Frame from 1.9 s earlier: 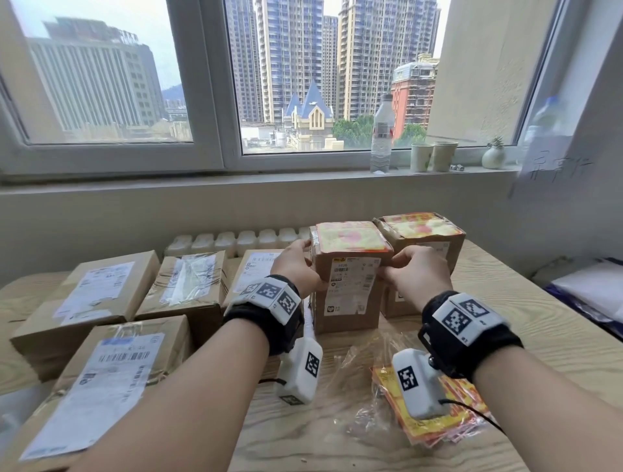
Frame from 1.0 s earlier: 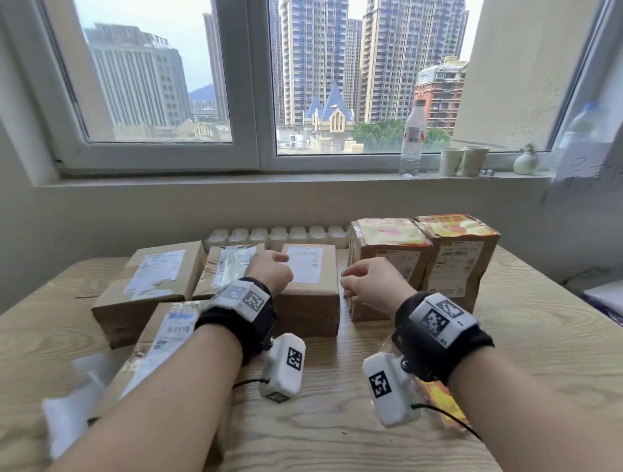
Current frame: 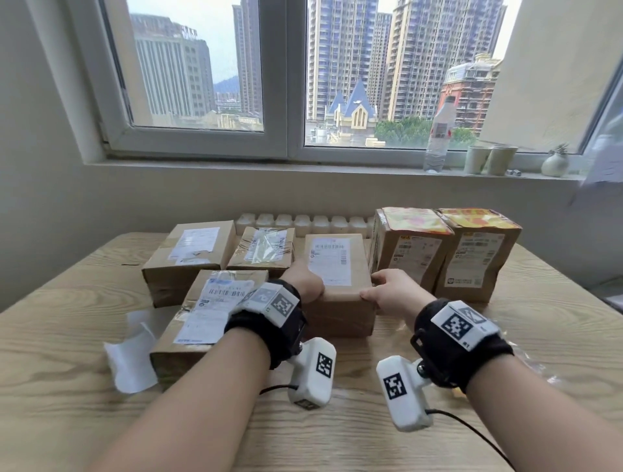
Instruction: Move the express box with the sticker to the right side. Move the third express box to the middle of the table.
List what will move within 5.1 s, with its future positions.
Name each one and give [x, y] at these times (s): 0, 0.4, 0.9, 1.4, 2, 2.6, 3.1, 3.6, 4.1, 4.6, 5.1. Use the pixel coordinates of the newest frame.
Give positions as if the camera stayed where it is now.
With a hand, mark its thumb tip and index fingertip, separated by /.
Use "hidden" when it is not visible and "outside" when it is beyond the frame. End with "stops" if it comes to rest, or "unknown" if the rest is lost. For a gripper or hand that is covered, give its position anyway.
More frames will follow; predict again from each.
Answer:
clear plastic bag of stickers: [482, 375] [482, 375] [482, 375] [482, 375] [482, 375] [470, 376] [470, 376] [467, 376] [481, 375] [492, 366] [483, 371]
yellow and red fragile sticker: hidden hidden hidden hidden hidden hidden hidden hidden [449, 358] [450, 348] [428, 311]
left hand: [319, 288]/[305, 275] [324, 309]/[303, 260] [315, 310]/[299, 272] [314, 308]/[295, 278] [355, 283]/[361, 281] [446, 331]/[434, 341] [414, 354]/[432, 352] [430, 354]/[424, 345] [413, 343]/[420, 343] [419, 320]/[426, 331] [421, 280]/[423, 291]
right hand: [358, 294]/[362, 284] [372, 313]/[375, 276] [366, 311]/[377, 288] [371, 306]/[374, 284] [422, 305]/[438, 297] [433, 327]/[431, 320] [468, 343]/[450, 325] [480, 352]/[470, 347] [486, 342]/[478, 342] [509, 338]/[496, 338] [451, 289]/[453, 285]

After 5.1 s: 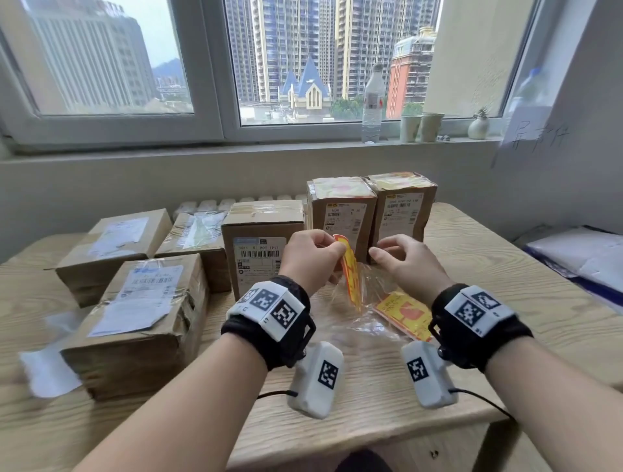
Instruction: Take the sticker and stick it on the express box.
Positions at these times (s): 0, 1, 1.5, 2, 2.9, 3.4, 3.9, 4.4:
yellow and red fragile sticker: [349, 270] [337, 247] [335, 250] [338, 236] [327, 244] [343, 223] [301, 185] [231, 159]
white sticker backing paper: hidden hidden hidden hidden hidden [322, 218] [259, 186] [109, 180]
left hand: [340, 242]/[343, 251] [291, 236]/[298, 241] [285, 235]/[292, 243] [330, 287]/[332, 288] [322, 246]/[325, 251] [307, 219]/[305, 227] [257, 188]/[263, 189] [109, 181]/[102, 181]
right hand: [371, 248]/[376, 244] [352, 235]/[352, 232] [352, 237]/[349, 234] [358, 227]/[355, 224] [331, 209]/[339, 220] [344, 186]/[344, 199] [318, 163]/[310, 173] [277, 141]/[266, 150]

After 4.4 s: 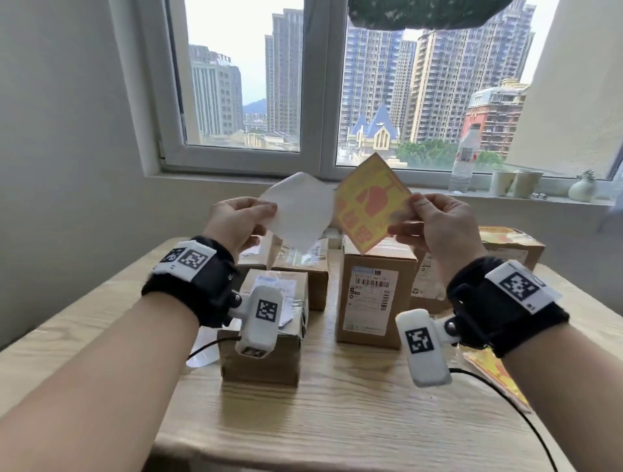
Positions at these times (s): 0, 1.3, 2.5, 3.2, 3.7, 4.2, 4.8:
yellow and red fragile sticker: [373, 202] [310, 211] [379, 227] [376, 237] [378, 241] stops
white sticker backing paper: [298, 210] [185, 315] stops
left hand: [275, 208]/[272, 207] [247, 211]/[252, 220] [363, 235]/[361, 224] [365, 245]/[360, 234] [370, 250]/[365, 241] [369, 238]/[368, 226] [367, 243]/[375, 236]
right hand: [414, 193]/[405, 200] [341, 209]/[341, 211] [404, 235]/[401, 233] [395, 245]/[392, 240] [396, 247]/[392, 241] [398, 235]/[395, 233] [396, 241]/[392, 237]

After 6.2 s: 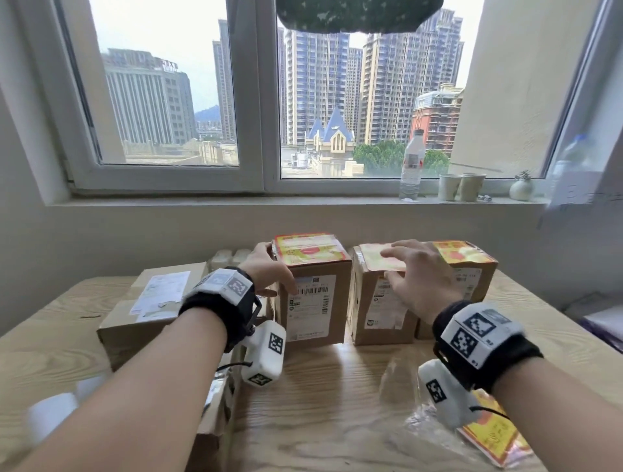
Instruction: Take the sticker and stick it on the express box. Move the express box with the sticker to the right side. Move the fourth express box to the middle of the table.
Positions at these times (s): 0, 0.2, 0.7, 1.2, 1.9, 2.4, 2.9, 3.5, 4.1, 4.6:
cardboard box with barcode label: [311, 291] [319, 292] [327, 287] stops
taped cardboard box with loose label: [212, 404] [212, 404] [212, 404] [212, 404] [212, 404] [195, 398] [220, 360] [277, 357] stops
clear plastic bag of stickers: [477, 423] [477, 423] [477, 423] [477, 423] [477, 423] [477, 423] [477, 423] [477, 423] [445, 419] [452, 432]
yellow and red fragile sticker: [310, 249] [317, 253] [325, 249] stops
left hand: [294, 290]/[280, 251] [304, 294]/[289, 256] [312, 286]/[304, 255] [276, 279]/[268, 245] [155, 348]/[158, 337] [164, 369]/[148, 383] [181, 366]/[182, 340] [244, 383]/[237, 311] [247, 335]/[244, 322] [386, 395]/[407, 397]
right hand: [388, 269]/[380, 250] [379, 279]/[373, 253] [390, 271]/[377, 254] [374, 265]/[361, 250] [238, 340]/[248, 352] [223, 362]/[240, 396] [245, 358]/[261, 350] [308, 374]/[318, 335] [418, 373]/[417, 355] [430, 395]/[431, 403]

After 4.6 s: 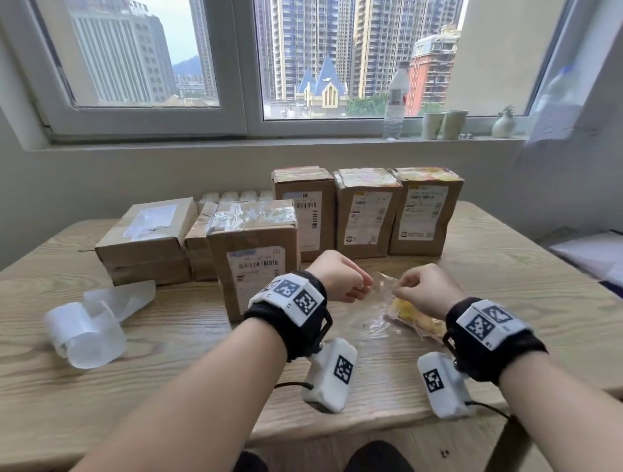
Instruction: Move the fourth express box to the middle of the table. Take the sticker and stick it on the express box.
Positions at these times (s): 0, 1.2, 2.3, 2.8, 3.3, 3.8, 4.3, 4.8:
clear plastic bag of stickers: [407, 311] [403, 312] [403, 295] [424, 300] [423, 299] [448, 285] [458, 277] [458, 277]
yellow and red fragile sticker: hidden hidden [393, 293] [378, 286] [381, 272] [389, 260] [379, 252] [378, 258]
left hand: [353, 285]/[371, 287] [360, 311]/[371, 304] [362, 295]/[366, 295] [357, 268]/[356, 270] [366, 249]/[366, 252] [365, 234]/[365, 238] [356, 249]/[366, 249] [367, 248]/[368, 249]
right hand: [393, 291]/[393, 296] [422, 305]/[440, 286] [425, 277]/[417, 263] [433, 264]/[434, 238] [421, 291]/[413, 287] [428, 299]/[433, 300] [372, 252]/[369, 247] [371, 249]/[368, 247]

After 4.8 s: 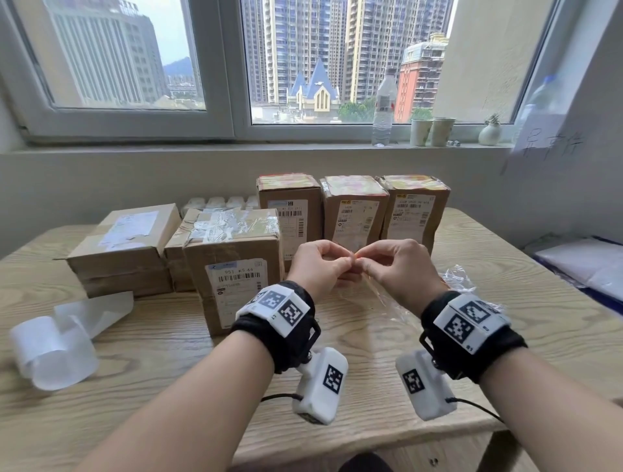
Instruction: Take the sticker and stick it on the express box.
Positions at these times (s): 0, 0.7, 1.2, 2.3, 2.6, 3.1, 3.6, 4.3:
yellow and red fragile sticker: [362, 270] [369, 263] [365, 209] [224, 155] [203, 169] [190, 173] [192, 178] [224, 185]
white sticker backing paper: hidden [357, 250] [347, 205] [39, 287] [31, 321] [81, 351] stops
left hand: [351, 260]/[353, 261] [359, 255]/[353, 257] [348, 207]/[347, 211] [45, 274]/[52, 261] [72, 285]/[64, 279] [145, 138]/[163, 176] [161, 166]/[162, 172] [188, 194]/[185, 185]
right hand: [355, 261]/[352, 258] [375, 238]/[368, 253] [371, 207]/[369, 219] [243, 151]/[231, 150] [222, 160]/[211, 161] [205, 164]/[206, 165] [175, 197]/[209, 195] [258, 198]/[252, 189]

